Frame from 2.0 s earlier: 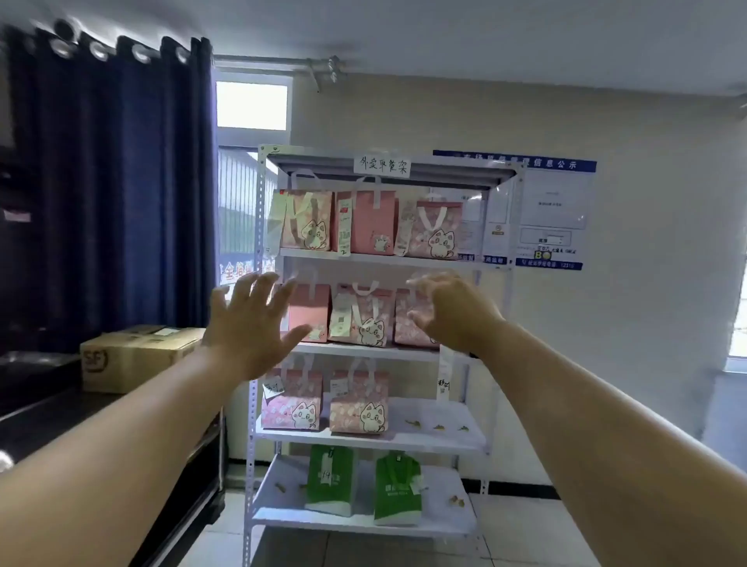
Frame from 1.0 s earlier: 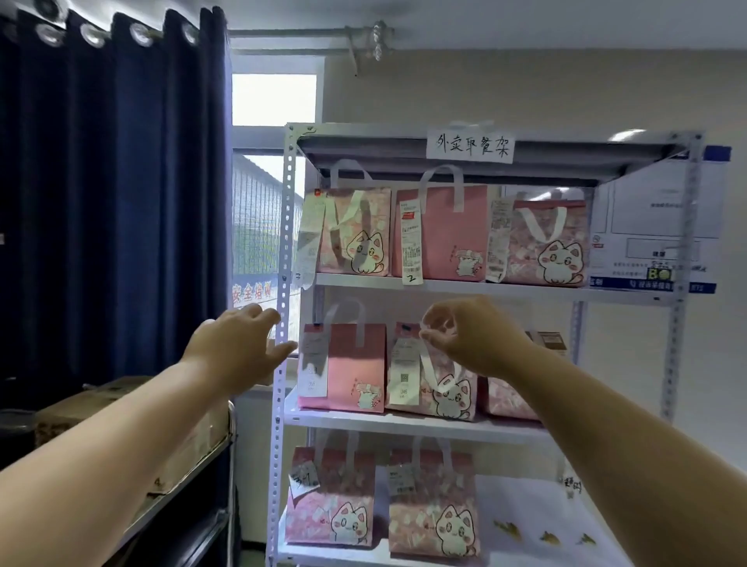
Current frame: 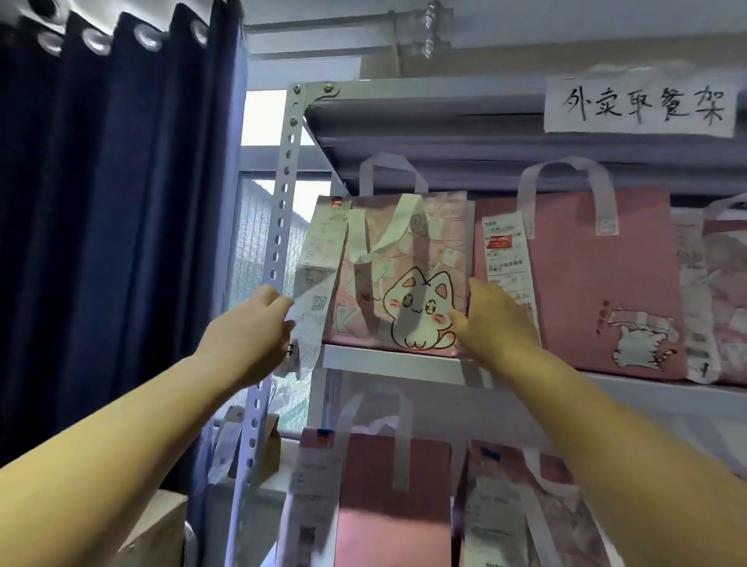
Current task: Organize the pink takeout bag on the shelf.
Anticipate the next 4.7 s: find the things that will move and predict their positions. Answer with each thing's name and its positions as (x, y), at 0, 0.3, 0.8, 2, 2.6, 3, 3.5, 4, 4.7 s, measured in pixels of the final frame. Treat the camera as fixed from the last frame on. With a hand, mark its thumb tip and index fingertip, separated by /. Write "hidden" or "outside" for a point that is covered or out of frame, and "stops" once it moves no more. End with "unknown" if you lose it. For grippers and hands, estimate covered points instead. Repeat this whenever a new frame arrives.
pink patterned cat bag with receipt 3: (394, 271) (395, 273) (400, 272) (360, 267) stops
pink patterned cat bag with receipt 1: (724, 298) (724, 298) (724, 298) (724, 298) (724, 298) (724, 298) (724, 298) (724, 298) outside
left hand: (292, 315)/(290, 301) (294, 301)/(290, 296) (301, 296)/(296, 303) (496, 309)/(481, 307) (494, 309)/(475, 307) (483, 313)/(468, 307) (528, 317)/(507, 313) (673, 348)/(645, 351) (704, 348)/(691, 331)
right hand: (451, 308)/(461, 293) (455, 301)/(461, 302) (459, 298)/(464, 302) (667, 306)/(695, 289) (676, 311)/(677, 322) (665, 307)/(669, 317) (710, 318)/(720, 317) outside outside

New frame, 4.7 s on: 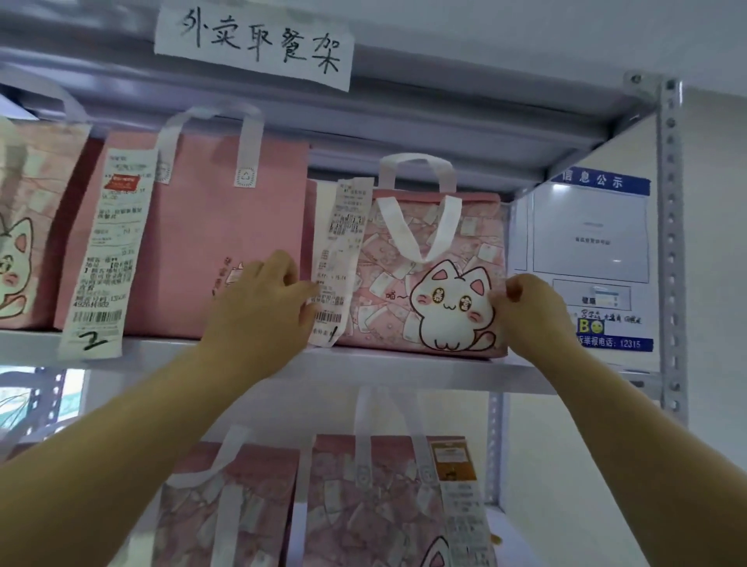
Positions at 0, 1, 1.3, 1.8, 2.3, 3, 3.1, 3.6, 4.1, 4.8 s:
plain pink bag with receipt 366: (13, 519) (13, 519) (13, 519) (13, 519) (13, 519) outside outside outside outside outside
pink patterned cat bag with receipt 046: (204, 511) (204, 511) (204, 511) (204, 511) (204, 511) (204, 511) (204, 511) (204, 511) (204, 511) (187, 548)
left hand: (309, 307)/(305, 291) (320, 298)/(304, 294) (268, 316)/(258, 317) outside outside outside outside outside outside outside/(40, 557)
right hand: (495, 288)/(494, 298) (511, 286)/(524, 276) (447, 315)/(460, 300) (112, 536)/(148, 531) outside outside outside outside outside outside

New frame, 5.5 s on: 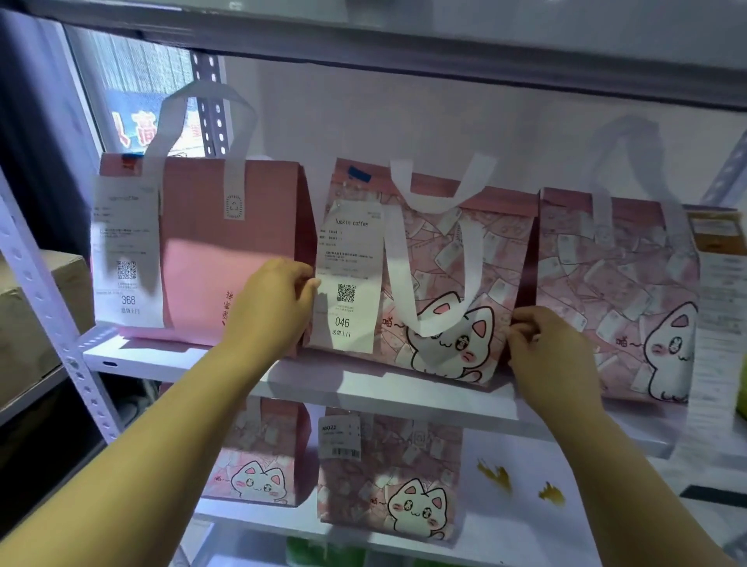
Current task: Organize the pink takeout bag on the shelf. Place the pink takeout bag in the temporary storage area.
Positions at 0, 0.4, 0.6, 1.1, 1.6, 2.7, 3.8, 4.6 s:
pink patterned cat bag with long receipt and orange sticker: (630, 298) (630, 298) (630, 298) (630, 298) (630, 298) (695, 318) hidden hidden
left hand: (311, 275)/(312, 276) (313, 278)/(311, 273) (319, 282)/(314, 280) (429, 343)/(422, 353) (542, 348)/(524, 337) (574, 361)/(567, 365) outside unknown
right hand: (521, 326)/(510, 315) (513, 327)/(514, 312) (519, 328)/(523, 318) (636, 402)/(645, 407) (746, 395)/outside outside unknown

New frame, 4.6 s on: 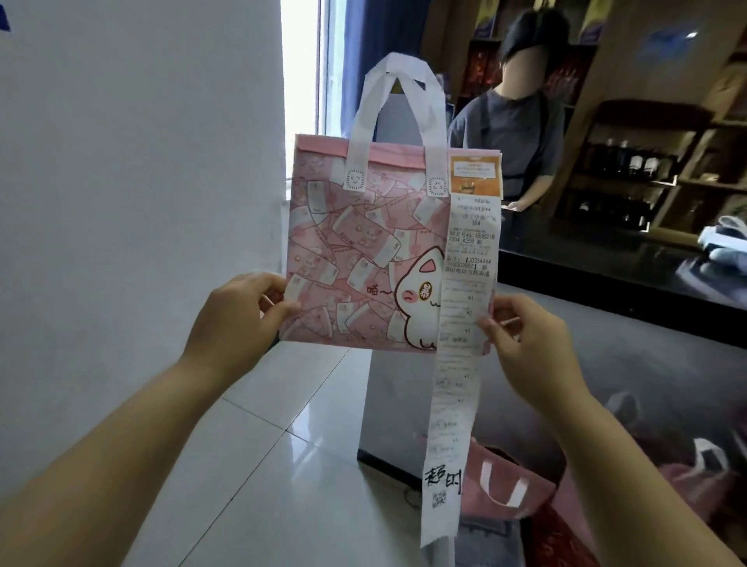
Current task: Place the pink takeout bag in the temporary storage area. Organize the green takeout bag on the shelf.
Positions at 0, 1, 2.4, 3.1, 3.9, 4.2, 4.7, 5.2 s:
pink patterned cat bag with long receipt and orange sticker: (392, 246) (456, 175) (458, 174) (458, 174) hidden hidden hidden hidden
left hand: (297, 304)/(290, 297) (406, 198)/(402, 193) (373, 233)/(366, 234) (311, 356)/(292, 359) unknown
right hand: (479, 318)/(479, 311) (495, 213)/(495, 207) (456, 249)/(464, 247) (417, 338)/(419, 328) unknown

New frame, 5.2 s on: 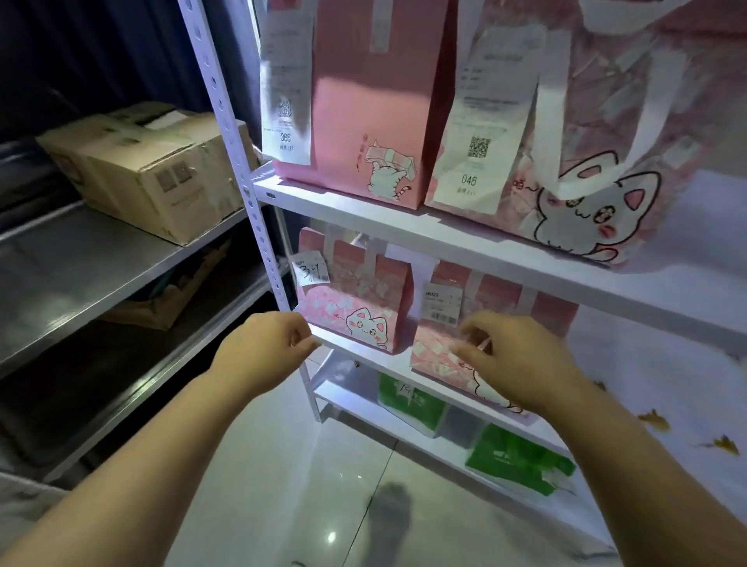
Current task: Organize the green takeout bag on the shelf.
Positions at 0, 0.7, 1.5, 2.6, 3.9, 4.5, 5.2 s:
pink patterned cat bag with handwritten label 34: (351, 290) (351, 290) (367, 287) (365, 303) stops
pink patterned cat bag with label J8022: (484, 327) (484, 327) (484, 327) (484, 327) (498, 330) (517, 325) (517, 325)
left hand: (320, 334)/(308, 341) (305, 304)/(299, 292) (315, 306)/(310, 289) (392, 353)/(392, 337) (424, 370)/(422, 343) (382, 411)/(381, 405) (378, 409)/(376, 393)
right hand: (446, 341)/(454, 329) (372, 323)/(391, 315) (371, 323)/(404, 306) (461, 367)/(471, 358) (523, 390)/(548, 380) (456, 435)/(459, 439) (436, 430)/(441, 431)

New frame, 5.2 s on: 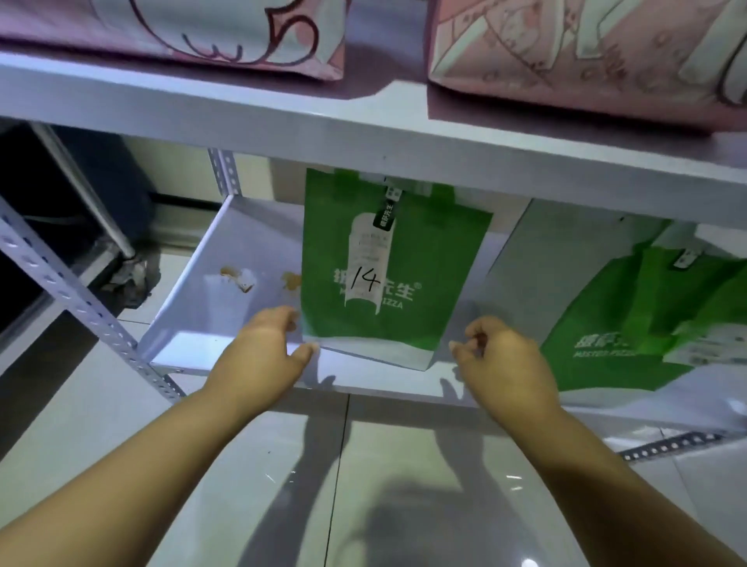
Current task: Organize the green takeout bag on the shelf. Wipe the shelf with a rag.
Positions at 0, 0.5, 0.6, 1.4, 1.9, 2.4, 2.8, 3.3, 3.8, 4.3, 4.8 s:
green pizza bag with receipt 14: (385, 271) (398, 275) (406, 279) (417, 293) stops
green pizza bag with barcode label: (636, 321) (636, 321) (636, 321) (636, 321) (636, 321) (615, 332) (608, 332) (638, 341) stops
left hand: (315, 340)/(298, 311) (335, 325)/(322, 297) (340, 328)/(328, 301) (406, 380)/(402, 373) (542, 389)/(529, 360) (566, 382)/(555, 332) (560, 379)/(547, 325) (593, 394)/(567, 361) outside unknown
right hand: (456, 338)/(465, 338) (435, 339)/(455, 318) (443, 338)/(465, 319) (536, 366)/(535, 366) (671, 413)/(684, 397) (651, 401)/(658, 374) (649, 408)/(656, 379) (706, 429)/(699, 411) outside unknown

